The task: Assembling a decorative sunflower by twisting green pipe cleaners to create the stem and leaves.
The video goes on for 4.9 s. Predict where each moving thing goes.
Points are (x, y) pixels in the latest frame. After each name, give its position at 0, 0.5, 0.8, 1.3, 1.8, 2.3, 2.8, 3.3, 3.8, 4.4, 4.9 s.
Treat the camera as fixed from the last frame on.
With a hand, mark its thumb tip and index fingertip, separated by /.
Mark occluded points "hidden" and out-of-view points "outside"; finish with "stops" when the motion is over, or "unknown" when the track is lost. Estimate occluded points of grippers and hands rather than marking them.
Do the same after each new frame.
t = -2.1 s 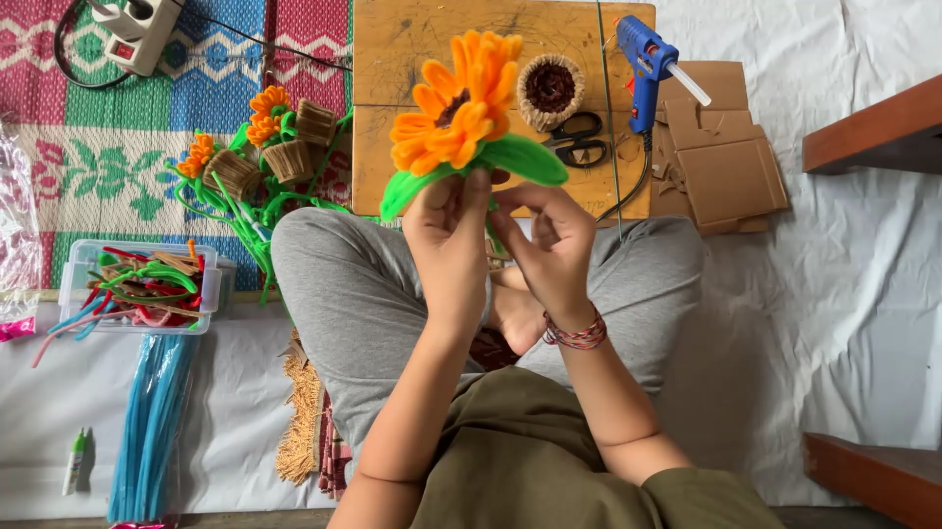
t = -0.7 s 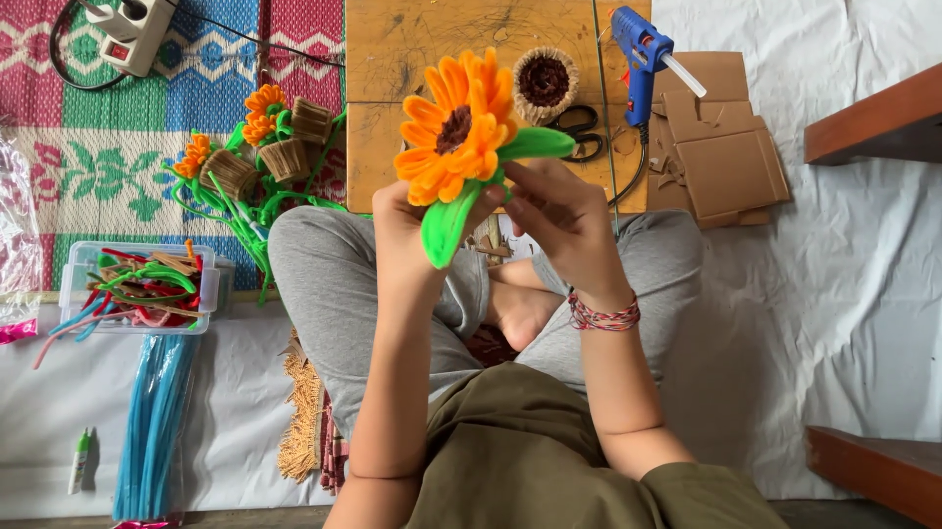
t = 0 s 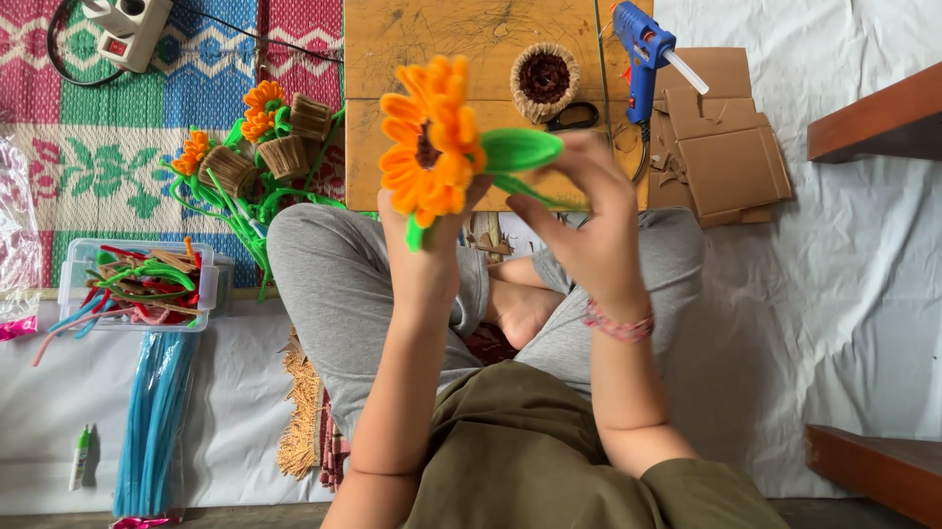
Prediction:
orange pipe cleaner sunflower with green stem and leaves: (449, 153) (425, 159) (447, 168) (468, 171) (453, 151) (461, 166) (497, 185) (460, 183) (494, 210) (523, 206) (482, 185)
left hand: (492, 169)/(470, 155) (457, 171)/(445, 176) (485, 179)/(469, 179) (487, 190)/(466, 188) (492, 168)/(482, 164) (493, 201)/(489, 197) (519, 233)/(492, 228) (501, 216)/(467, 165) (527, 251)/(519, 207) (527, 246)/(502, 212) (499, 228)/(488, 225)
right hand: (508, 187)/(516, 153) (469, 241)/(469, 229) (459, 224)/(464, 219) (516, 140)/(526, 144) (495, 191)/(507, 200) (507, 221)/(514, 226) (558, 185)/(572, 197) (513, 243)/(517, 242) (559, 215)/(535, 238) (576, 232)/(600, 252) (520, 246)/(513, 266)

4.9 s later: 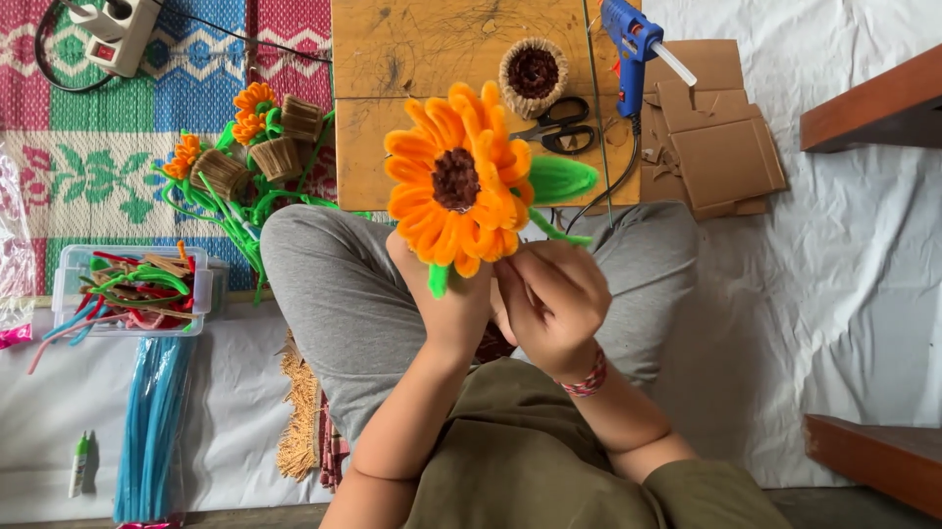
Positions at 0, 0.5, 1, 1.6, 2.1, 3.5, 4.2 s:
orange pipe cleaner sunflower with green stem and leaves: (468, 184) (494, 214) (520, 227) (531, 221) (549, 227) (563, 168) (579, 164)
left hand: (486, 226)/(475, 224) (510, 243)/(488, 201) (533, 280)/(500, 277) (534, 284)/(491, 290) (533, 276)/(486, 294) (537, 206)/(542, 210) (542, 210)/(533, 203)
right hand: (508, 244)/(501, 264) (537, 271)/(527, 254) (535, 235)/(542, 223) (575, 261)/(578, 260) (551, 250)/(574, 242) (558, 232)/(562, 193) (577, 208)/(582, 181)

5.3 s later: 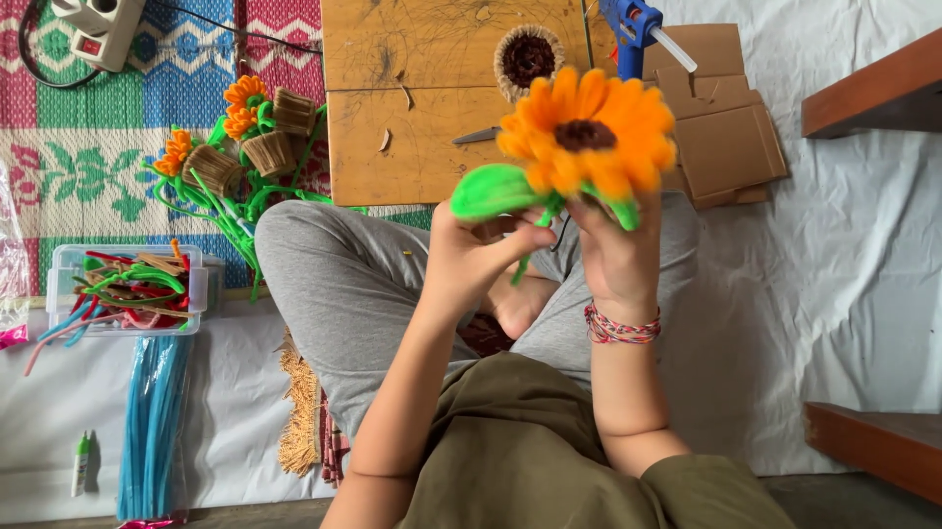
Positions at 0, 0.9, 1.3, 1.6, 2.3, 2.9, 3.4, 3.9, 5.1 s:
orange pipe cleaner sunflower with green stem and leaves: (577, 153) (526, 130) (519, 128) (496, 122) (547, 129) (570, 141) (585, 136) (561, 145) (592, 155)
left hand: (555, 237)/(538, 207) (511, 178)/(514, 192) (504, 180)/(512, 186) (491, 181)/(495, 188) (514, 191)/(520, 172) (508, 176)/(516, 185) (539, 202)/(534, 179) (518, 192)/(509, 190) (522, 211)/(528, 219)
right hand: (574, 200)/(597, 157) (528, 158)/(542, 158) (525, 161)/(530, 174) (525, 167)/(537, 136) (530, 165)/(524, 159) (516, 161)/(557, 133) (558, 153)/(552, 151) (525, 170)/(530, 147) (544, 192)/(553, 172)

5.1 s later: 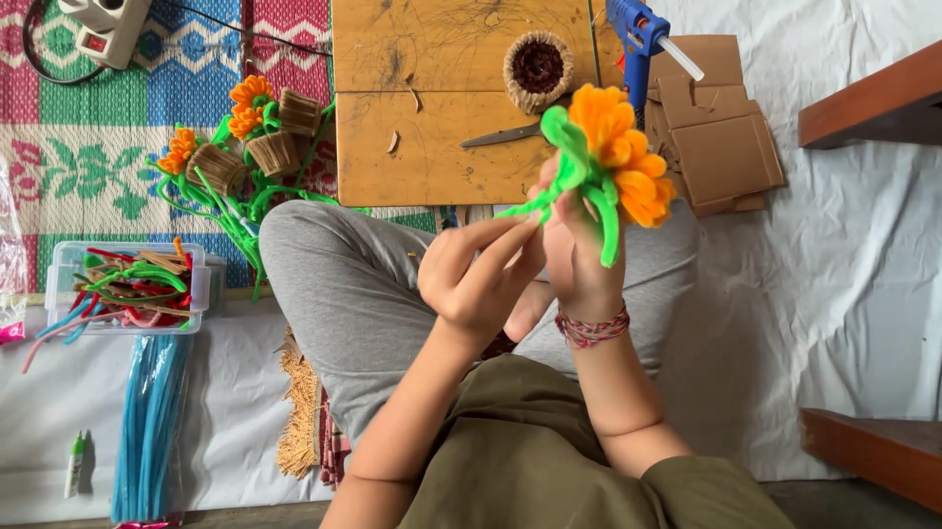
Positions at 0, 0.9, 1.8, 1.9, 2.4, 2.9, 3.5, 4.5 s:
orange pipe cleaner sunflower with green stem and leaves: (601, 162) (600, 196) (568, 195) (569, 192) (580, 176) (573, 190) (599, 170) (556, 195)
left hand: (530, 215)/(536, 223) (533, 247)/(531, 233) (488, 231)/(489, 237) (495, 230)/(497, 233) (523, 229)/(519, 218) (486, 226)/(482, 228) (529, 240)/(536, 237) (498, 238)/(491, 204)
right hand: (552, 197)/(561, 177) (577, 242)/(554, 243) (513, 223)/(548, 191) (511, 209)/(537, 193) (557, 210)/(530, 231) (546, 220)/(526, 220) (569, 187)/(547, 182) (490, 236)/(510, 203)

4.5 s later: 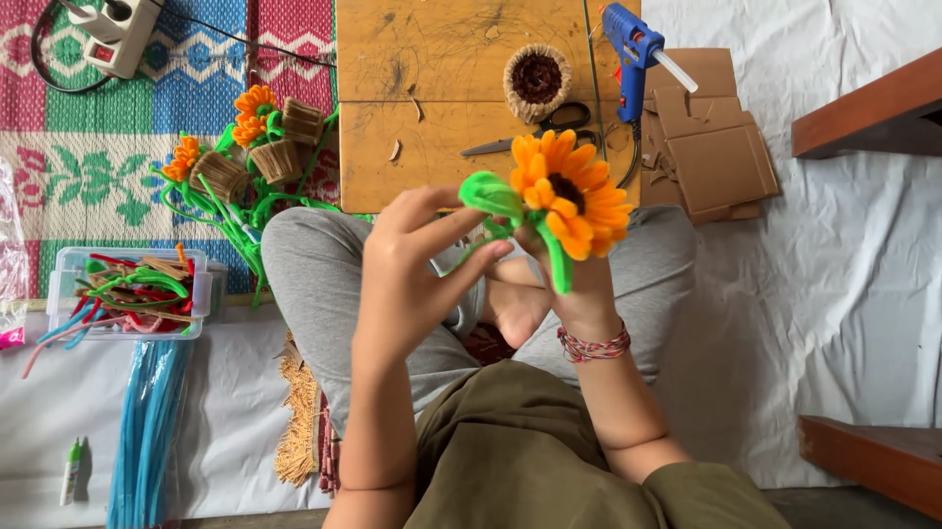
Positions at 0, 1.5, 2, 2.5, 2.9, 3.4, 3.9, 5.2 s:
orange pipe cleaner sunflower with green stem and leaves: (556, 198) (549, 192) (533, 205) (521, 197) (483, 189) (488, 183) (500, 177) (507, 208)
left hand: (499, 240)/(493, 206) (531, 244)/(520, 235) (535, 264)/(520, 246) (522, 254)/(505, 257) (520, 237)/(502, 215) (524, 230)/(503, 190) (505, 319)/(500, 294) (514, 228)/(510, 213)
right hand: (491, 239)/(511, 207) (539, 244)/(559, 199) (551, 251)/(557, 198) (540, 238)/(544, 202) (523, 215)/(521, 205) (535, 210)/(525, 198) (544, 192)/(534, 183) (543, 218)/(535, 208)

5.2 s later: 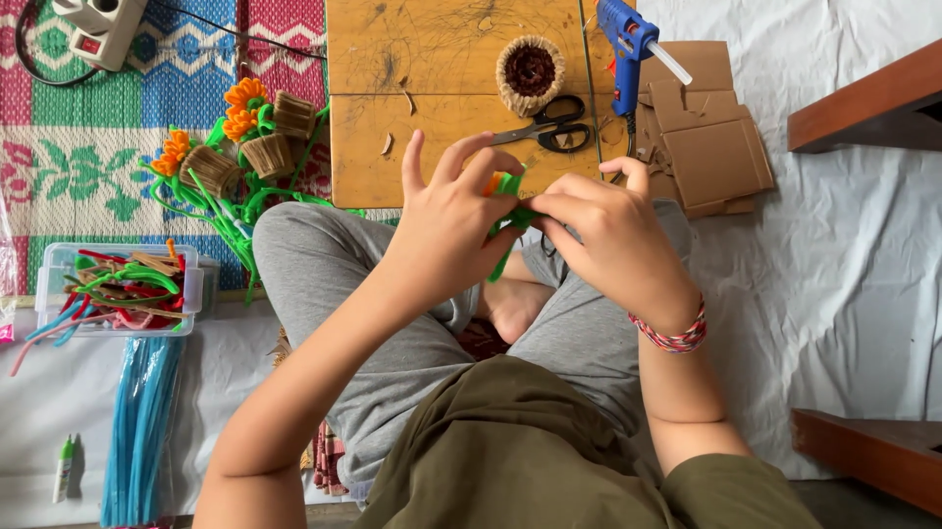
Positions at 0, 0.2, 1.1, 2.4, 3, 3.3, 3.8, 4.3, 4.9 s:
orange pipe cleaner sunflower with green stem and leaves: (505, 209) (505, 208) (500, 203) (485, 194) (509, 190) (519, 196) (533, 204) (527, 254) (530, 254)
left hand: (512, 229)/(508, 214) (517, 224)/(512, 211) (508, 225)/(506, 211) (493, 210)/(499, 212) (501, 207)/(511, 196) (514, 203)/(523, 194) (526, 215)/(531, 212) (534, 260)/(539, 257) (542, 259)/(550, 240)
right hand: (542, 220)/(534, 209) (540, 216)/(533, 205) (544, 217)/(543, 201) (508, 187)/(502, 165) (517, 209)/(528, 229) (531, 206)/(541, 225) (558, 197)/(553, 199) (771, 132)/(787, 123) (560, 225)/(557, 224)

